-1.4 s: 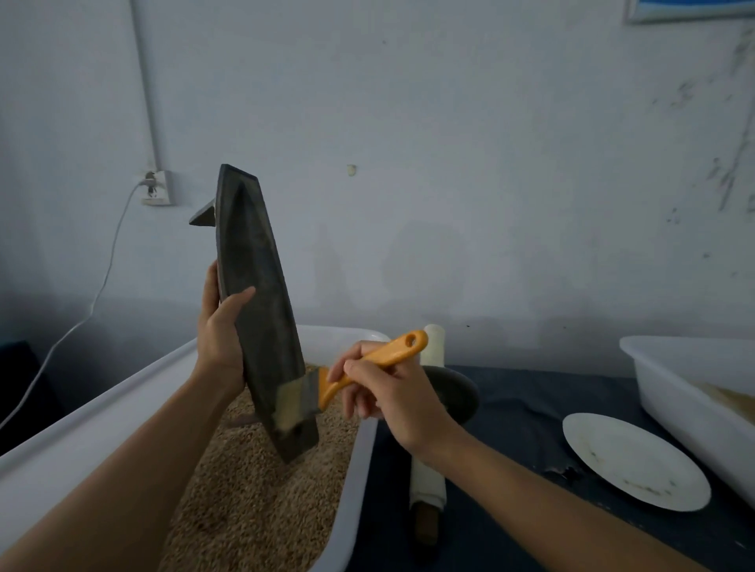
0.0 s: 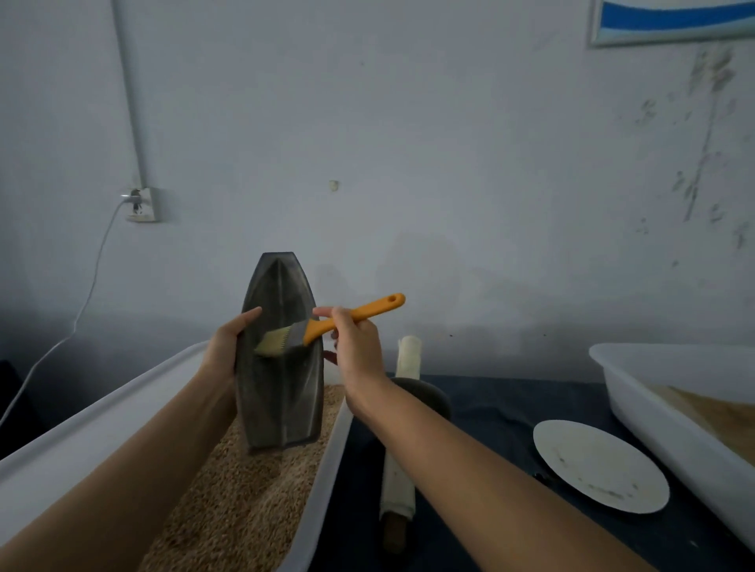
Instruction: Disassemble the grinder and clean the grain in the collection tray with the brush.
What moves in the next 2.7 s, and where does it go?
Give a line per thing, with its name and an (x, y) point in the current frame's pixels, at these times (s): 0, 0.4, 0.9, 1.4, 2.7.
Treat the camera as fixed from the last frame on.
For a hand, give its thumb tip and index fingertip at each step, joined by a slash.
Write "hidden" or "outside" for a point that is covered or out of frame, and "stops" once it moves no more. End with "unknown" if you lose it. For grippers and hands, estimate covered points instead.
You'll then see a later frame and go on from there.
boat-shaped metal grinder trough: (280, 351) (408, 367) (537, 454) (529, 503) (517, 500)
orange-handled brush: (330, 324) (451, 320) (589, 411) (587, 472) (622, 486)
left hand: (267, 309)/(285, 324) (381, 313)/(403, 329) (517, 393)/(534, 416) (499, 437)/(515, 458) (534, 436)/(560, 430)
right hand: (335, 311)/(312, 311) (437, 302)/(421, 320) (572, 401)/(548, 411) (568, 451)/(542, 458) (667, 553)/(616, 492)

